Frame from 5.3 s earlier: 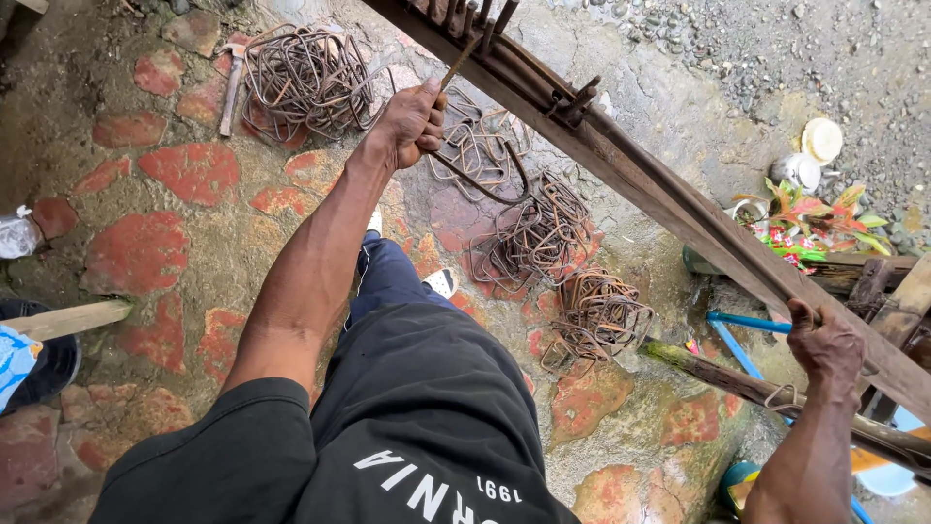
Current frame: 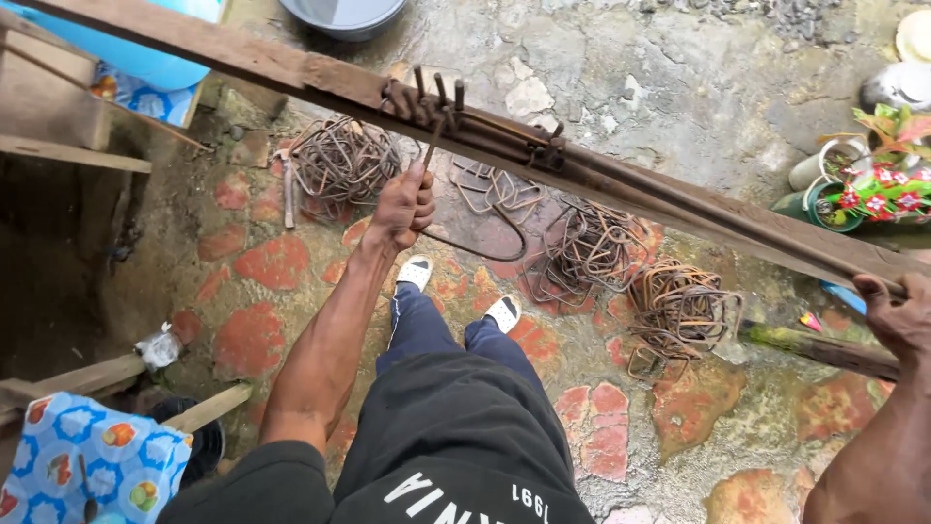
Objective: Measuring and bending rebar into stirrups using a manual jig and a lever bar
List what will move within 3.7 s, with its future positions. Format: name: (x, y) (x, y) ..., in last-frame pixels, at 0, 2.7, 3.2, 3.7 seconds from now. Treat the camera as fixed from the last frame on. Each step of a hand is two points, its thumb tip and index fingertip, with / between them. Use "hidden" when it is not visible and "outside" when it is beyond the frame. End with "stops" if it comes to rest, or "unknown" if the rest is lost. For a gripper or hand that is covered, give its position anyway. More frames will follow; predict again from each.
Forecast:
hooked rebar piece: (448, 242) (442, 204) (461, 227) (453, 247)
long steel lever bar: (698, 208) (658, 324) (518, 375) (478, 385)
left hand: (420, 161)/(420, 187) (427, 124)/(422, 150) (459, 166)/(461, 178) (436, 168)/(433, 187)
right hand: (856, 271)/(894, 303) (670, 429)/(671, 483) (467, 426)/(472, 482) (410, 443)/(431, 495)

